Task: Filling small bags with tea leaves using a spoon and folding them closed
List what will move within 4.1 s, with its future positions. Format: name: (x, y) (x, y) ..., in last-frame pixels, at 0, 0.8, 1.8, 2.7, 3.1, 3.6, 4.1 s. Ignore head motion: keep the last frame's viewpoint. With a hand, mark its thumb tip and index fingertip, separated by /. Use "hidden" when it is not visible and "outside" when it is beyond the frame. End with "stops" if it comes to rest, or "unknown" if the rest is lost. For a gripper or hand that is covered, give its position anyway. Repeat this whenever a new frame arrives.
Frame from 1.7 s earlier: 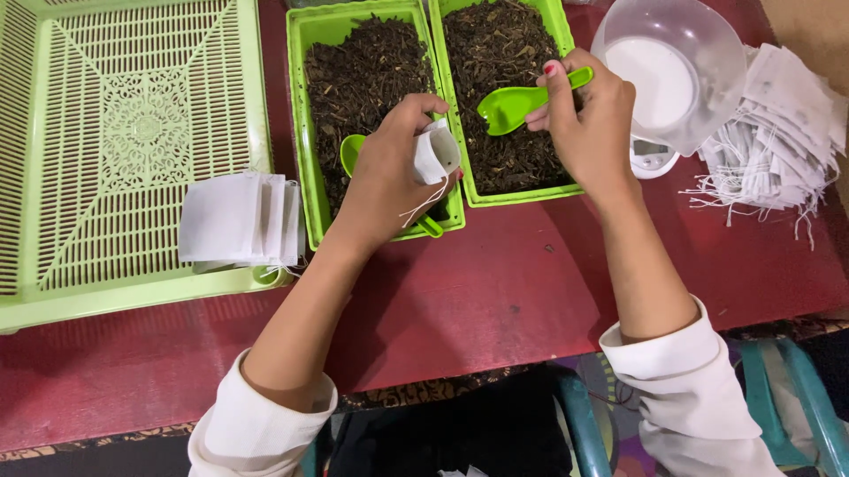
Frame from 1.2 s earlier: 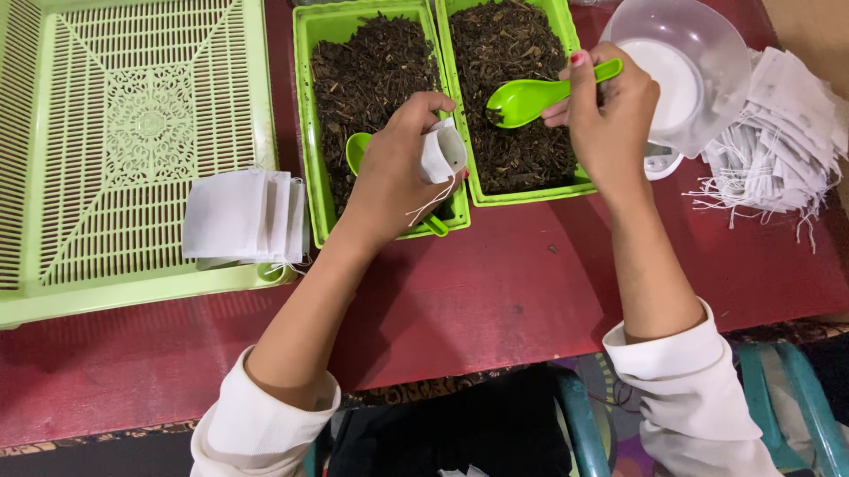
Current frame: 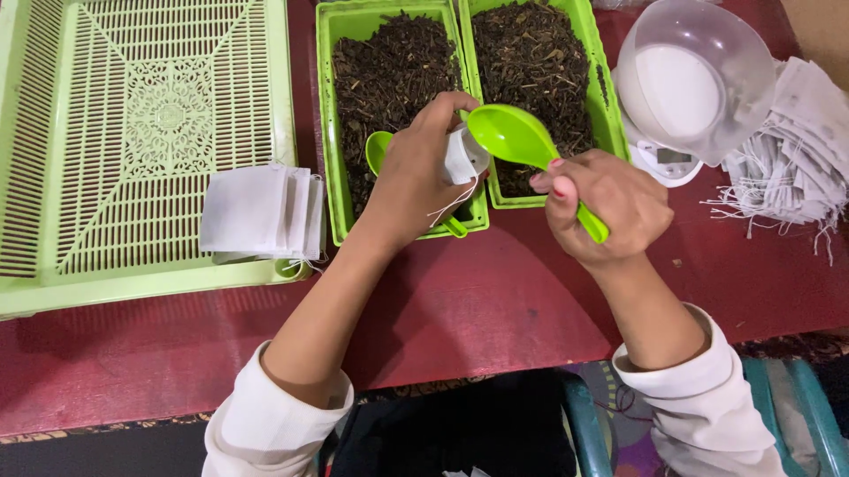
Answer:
green plastic spoon: (537, 154) (547, 132) (563, 107) (567, 105) (561, 106) (558, 108) (570, 106)
white drawstring tea bag: (463, 156) (391, 137) (436, 127) (450, 139) stops
left hand: (477, 173)/(480, 102) (369, 97)/(399, 38) (451, 140)/(446, 75) (462, 154)/(466, 88) stops
right hand: (553, 183)/(545, 170) (569, 87)/(554, 123) (571, 85)/(581, 104) (598, 58)/(586, 87) (583, 66)/(576, 94) (585, 62)/(578, 92) (602, 55)/(589, 87)

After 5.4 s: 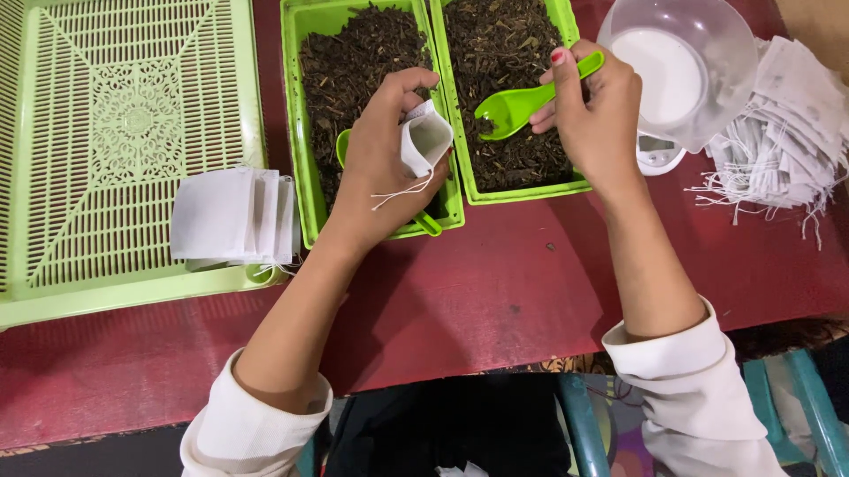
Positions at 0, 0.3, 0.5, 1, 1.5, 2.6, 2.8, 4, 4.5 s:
green plastic spoon: (532, 101) (546, 91) (555, 84) (554, 87) (536, 100) (530, 99) (537, 94) (518, 134) (577, 75)
white drawstring tea bag: (424, 139) (424, 139) (424, 140) (425, 140) (425, 141) (425, 141) (425, 141) (427, 142) (379, 145)
left hand: (440, 153)/(435, 83) (440, 151)/(435, 83) (440, 149)/(435, 83) (440, 153)/(435, 83) (441, 150)/(436, 84) (440, 150)/(437, 84) (440, 149)/(437, 87) (446, 156)/(430, 72) (409, 130)/(394, 47)
right hand: (556, 48)/(550, 85) (581, 37)/(567, 71) (588, 34)/(580, 66) (590, 32)/(574, 67) (563, 47)/(553, 80) (561, 45)/(549, 76) (574, 39)/(556, 67) (573, 178)/(540, 185) (659, 61)/(599, 69)

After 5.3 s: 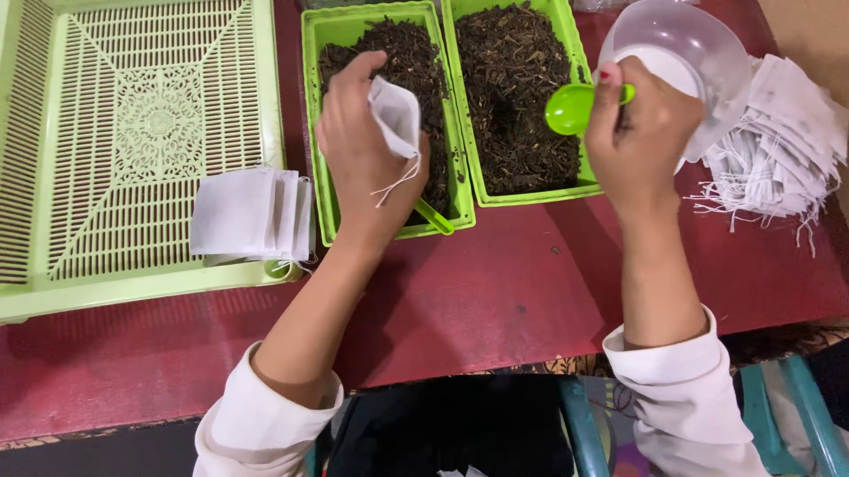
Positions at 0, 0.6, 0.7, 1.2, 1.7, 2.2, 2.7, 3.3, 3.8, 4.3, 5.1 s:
green plastic spoon: (584, 105) (529, 122) (543, 109) (573, 101) (577, 113) (499, 146) (549, 115) (546, 119) (580, 94) (595, 91) (568, 108)
white drawstring tea bag: (395, 118) (431, 136) (432, 136) (431, 137) (439, 145) (435, 146) (433, 142) (438, 145) stops
left hand: (408, 134)/(383, 62) (442, 153)/(439, 94) (446, 150)/(440, 95) (442, 153)/(439, 93) (454, 162)/(450, 118) (452, 158)/(454, 117) (449, 158)/(450, 116) (446, 161)/(451, 112) stops
right hand: (610, 67)/(611, 115) (539, 90)/(537, 130) (566, 79)/(548, 104) (610, 60)/(588, 101) (646, 89)/(597, 110) (518, 196)/(500, 169) (596, 162)/(561, 138) (542, 86)/(565, 110) (621, 37)/(593, 80) (643, 40)/(616, 78) (546, 89)/(566, 124)

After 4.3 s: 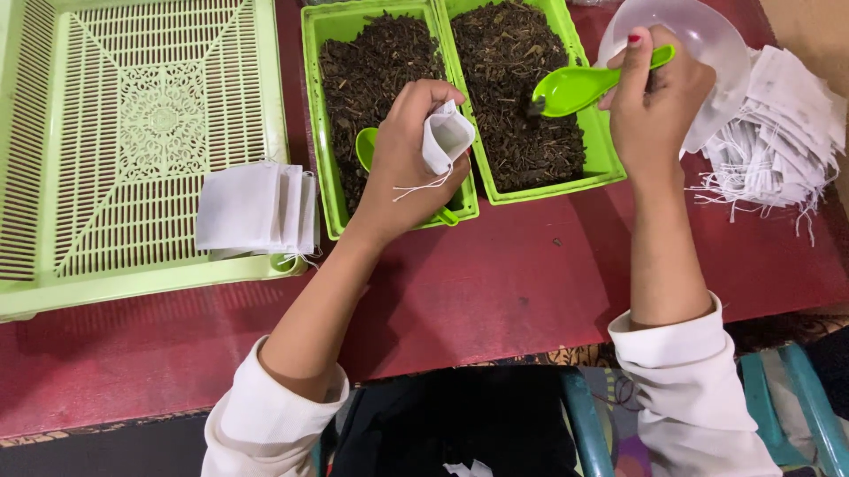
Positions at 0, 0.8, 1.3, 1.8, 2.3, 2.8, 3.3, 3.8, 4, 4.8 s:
green plastic spoon: (596, 82) (569, 100) (567, 95) (579, 107) (560, 127) (559, 122) (582, 110) (606, 89) (589, 86) (556, 107)
right hand: (644, 30)/(616, 69) (547, 81)/(567, 116) (582, 60)/(588, 112) (586, 62)/(604, 106) (544, 79)/(572, 113) (543, 77)/(574, 110) (598, 44)/(587, 96) (647, 27)/(626, 71) (601, 61)/(613, 93) (538, 89)/(557, 117)

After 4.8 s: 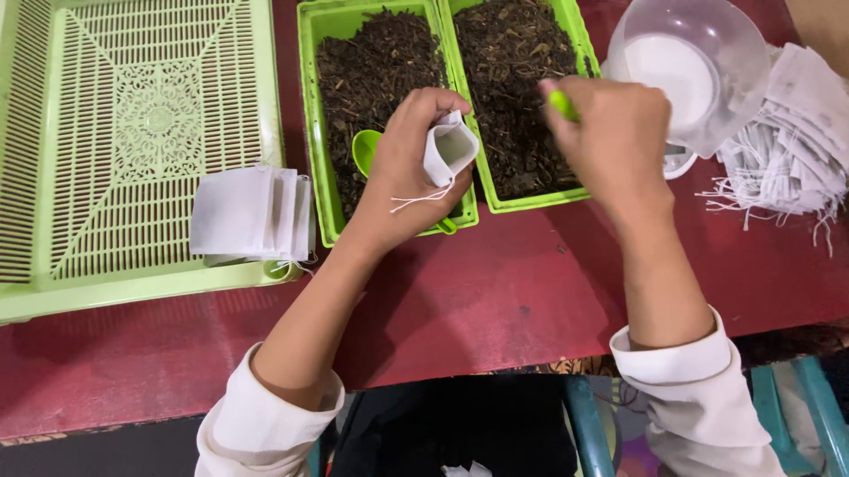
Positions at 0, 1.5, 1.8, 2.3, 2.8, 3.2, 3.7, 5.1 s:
green plastic spoon: (562, 106) (576, 122) (578, 109) (583, 81) (584, 80) (590, 82) (576, 87) (540, 133)
right hand: (543, 87)/(564, 116) (561, 80)/(578, 123) (600, 39)/(587, 95) (610, 42)/(597, 82) (607, 47)/(605, 103) (622, 40)/(607, 81) (599, 58)/(586, 91) (540, 126)/(535, 136)

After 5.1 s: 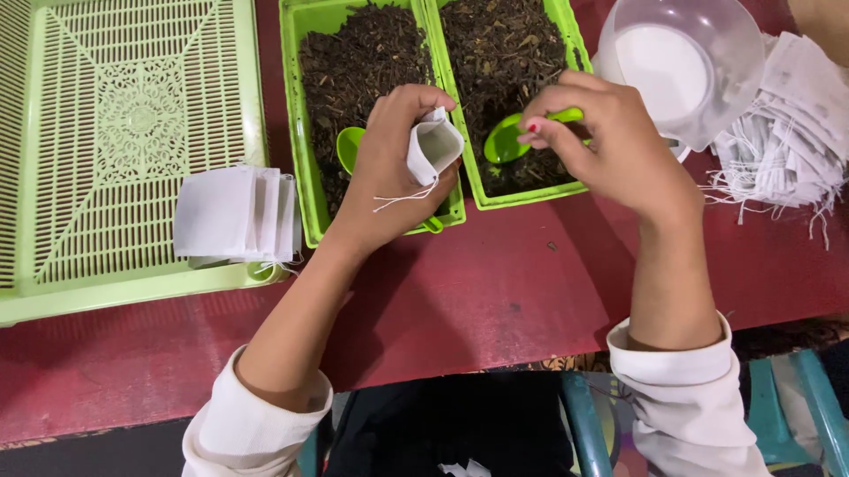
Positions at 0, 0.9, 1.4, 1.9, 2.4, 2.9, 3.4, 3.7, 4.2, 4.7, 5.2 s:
green plastic spoon: (525, 130) (531, 119) (524, 131) (534, 122) (564, 92) (506, 140) (517, 144) (564, 104) (502, 205) stops
white drawstring tea bag: (434, 147) (433, 149) (433, 149) (432, 150) (437, 151) (433, 150) (417, 140) (381, 160) (363, 173) (422, 122) (469, 66)
left hand: (449, 158)/(452, 114) (448, 161)/(450, 117) (448, 161)/(453, 117) (447, 163)/(450, 118) (453, 160)/(457, 117) (450, 168)/(445, 118) (432, 166)/(438, 97) (392, 175)/(426, 80) (343, 189)/(398, 56) (442, 161)/(425, 105) (481, 166)/(448, 87)
right hand: (525, 123)/(521, 133) (538, 93)/(541, 104) (529, 98)/(525, 118) (549, 76)/(534, 97) (602, 43)/(584, 70) (565, 132)/(546, 125) (593, 152)/(595, 137) (613, 42)/(592, 86) (639, 57)/(596, 82) (457, 178)/(461, 153) (505, 115)/(517, 104)

